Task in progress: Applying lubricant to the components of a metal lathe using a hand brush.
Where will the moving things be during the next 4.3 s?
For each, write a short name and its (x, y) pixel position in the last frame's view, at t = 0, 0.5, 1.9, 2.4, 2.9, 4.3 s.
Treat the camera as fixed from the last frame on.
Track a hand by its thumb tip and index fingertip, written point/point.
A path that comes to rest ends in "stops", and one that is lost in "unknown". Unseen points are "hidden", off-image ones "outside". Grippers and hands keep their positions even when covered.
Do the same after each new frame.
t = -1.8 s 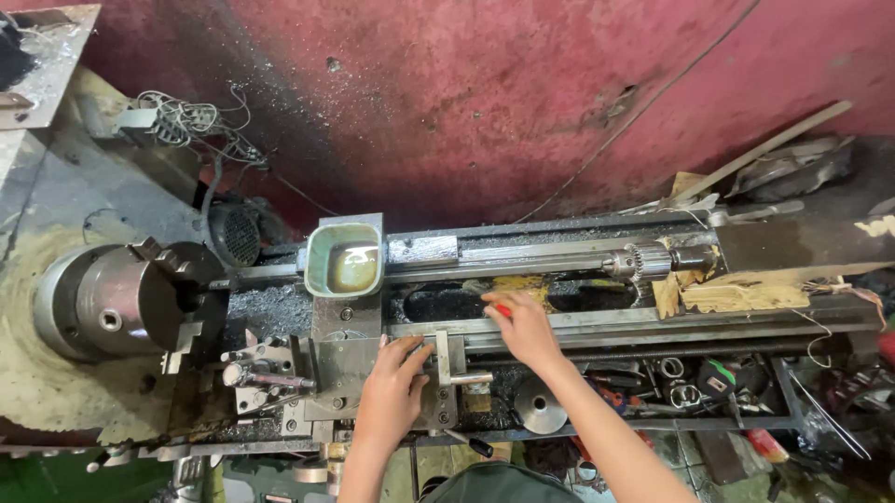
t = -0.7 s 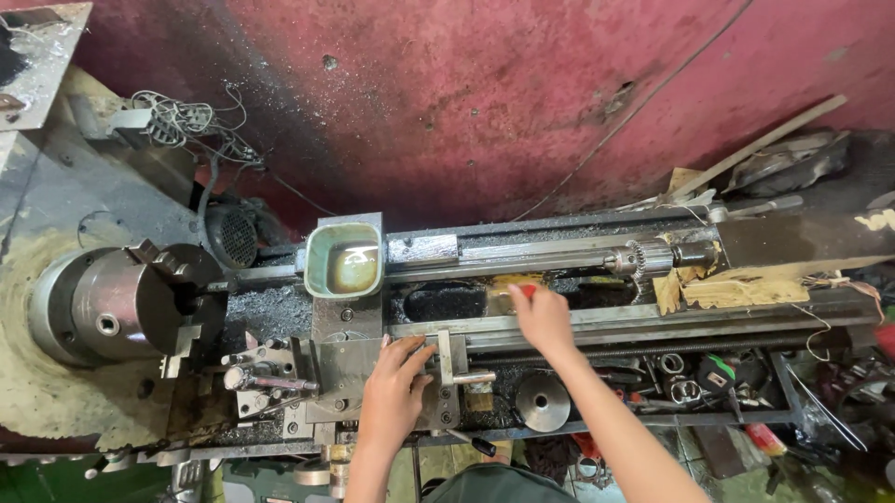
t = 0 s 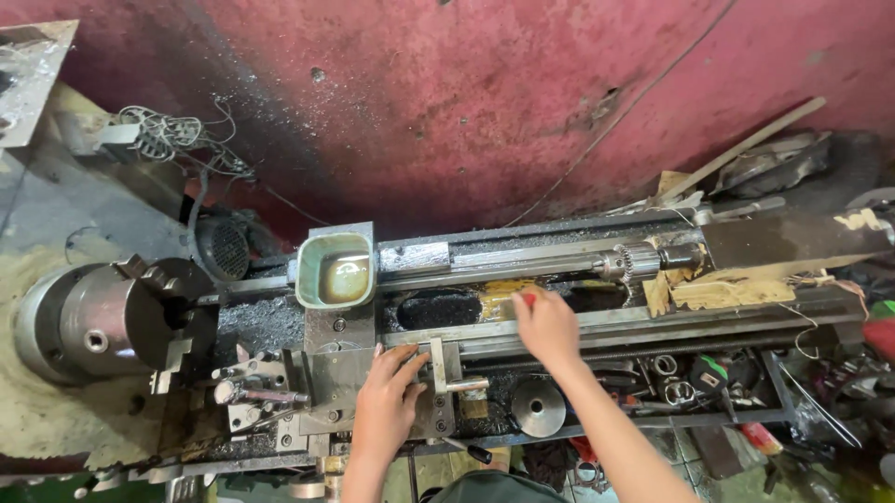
small red-handled brush: (522, 300) (520, 302) (542, 292) (637, 297) (486, 298) (616, 289)
right hand: (514, 293)/(519, 308) (509, 297)/(508, 310) (543, 296)/(533, 290) (632, 295)/(634, 295) (477, 303)/(476, 294) (609, 287)/(618, 300)

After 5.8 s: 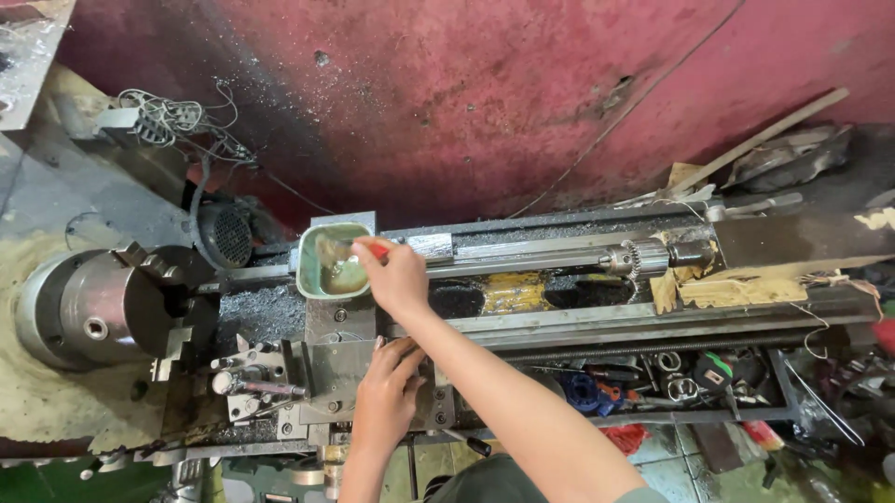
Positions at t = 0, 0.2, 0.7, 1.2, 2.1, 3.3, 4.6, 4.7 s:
small red-handled brush: (358, 249) (385, 242) (545, 296) (553, 303) (577, 292) (526, 299) (539, 310) (555, 308)
right hand: (357, 245)/(355, 246) (391, 242)/(385, 238) (551, 299)/(548, 290) (552, 307)/(549, 301) (568, 292)/(569, 281) (524, 303)/(518, 292) (534, 315)/(528, 307) (553, 311)/(546, 306)

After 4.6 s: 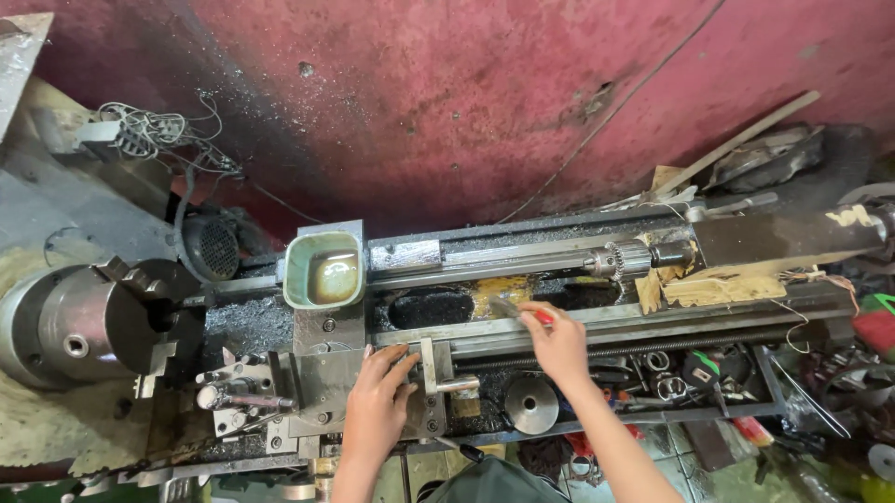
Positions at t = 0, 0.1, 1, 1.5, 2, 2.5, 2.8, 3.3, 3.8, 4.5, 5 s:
small red-handled brush: (527, 313) (542, 310) (546, 289) (523, 299) (562, 296) (481, 313) (536, 298) (509, 304) (503, 299) (496, 304) (538, 300)
right hand: (522, 317)/(516, 310) (541, 313)/(534, 308) (536, 288)/(541, 295) (515, 295)/(515, 296) (557, 292)/(556, 288) (482, 326)/(473, 315) (533, 307)/(525, 299) (507, 307)/(501, 301) (503, 310)/(495, 299) (492, 308)/(485, 301) (534, 308)/(527, 296)

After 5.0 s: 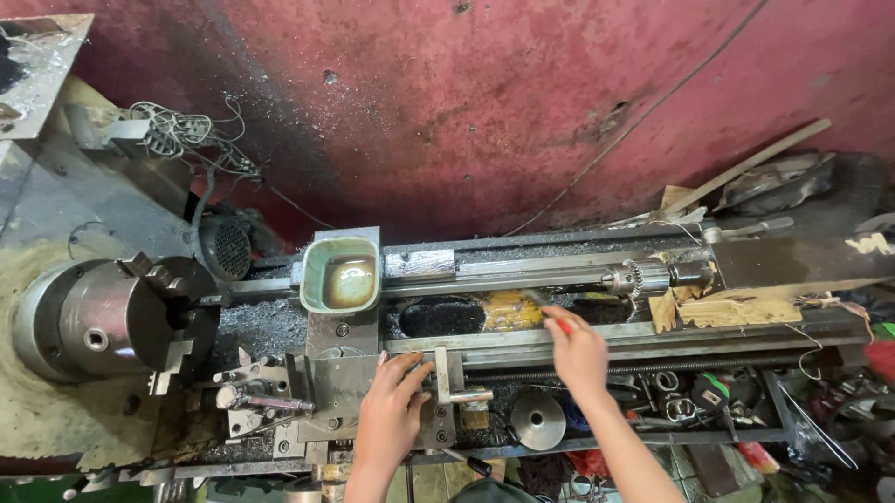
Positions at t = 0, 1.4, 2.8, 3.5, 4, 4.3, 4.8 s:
small red-handled brush: (552, 314) (609, 309) (525, 317) (563, 307) (483, 313) (542, 311) (507, 312)
right hand: (549, 322)/(541, 310) (602, 310)/(597, 302) (521, 320)/(513, 311) (559, 308)/(556, 303) (480, 322)/(473, 312) (539, 319)/(533, 309) (502, 319)/(496, 307)

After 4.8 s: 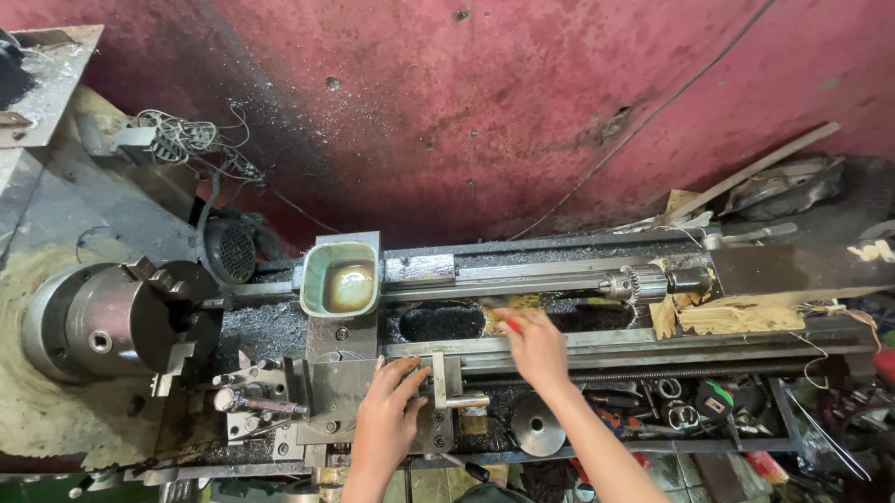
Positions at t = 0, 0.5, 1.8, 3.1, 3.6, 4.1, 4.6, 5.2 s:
small red-handled brush: (505, 317) (513, 305) (489, 289) (513, 299) (534, 292) (618, 305) (502, 292) (582, 293)
right hand: (501, 324)/(495, 313) (514, 311)/(507, 300) (487, 295)/(482, 286) (504, 305)/(502, 295) (536, 296)/(531, 289) (609, 297)/(610, 309) (502, 298)/(496, 295) (586, 297)/(586, 289)

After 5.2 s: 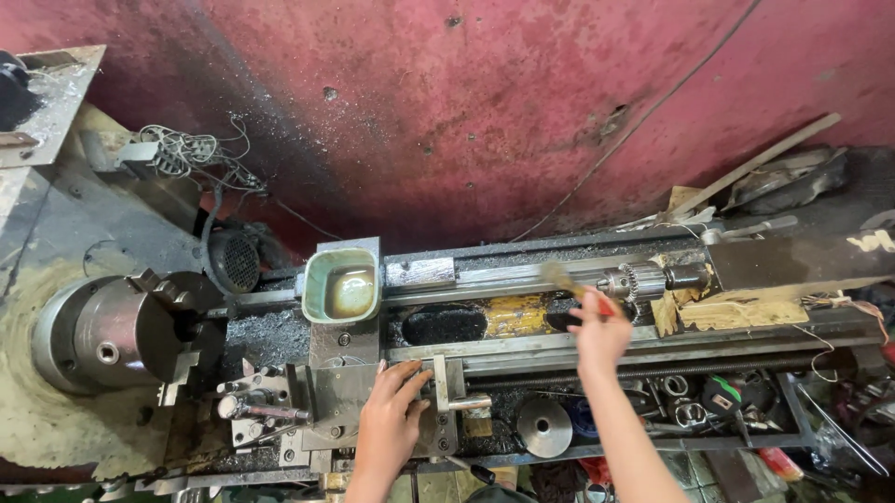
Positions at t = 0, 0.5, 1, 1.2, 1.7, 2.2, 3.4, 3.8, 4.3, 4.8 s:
small red-handled brush: (582, 292) (578, 300) (500, 290) (542, 292) (621, 305) (488, 295) (573, 318) (631, 325) (464, 318) (587, 317)
right hand: (585, 296)/(586, 288) (570, 309)/(569, 297) (502, 296)/(495, 287) (546, 299)/(541, 289) (615, 294)/(612, 308) (490, 298)/(483, 293) (577, 326)/(575, 313) (626, 327)/(630, 316) (467, 324)/(460, 313) (588, 323)/(590, 311)

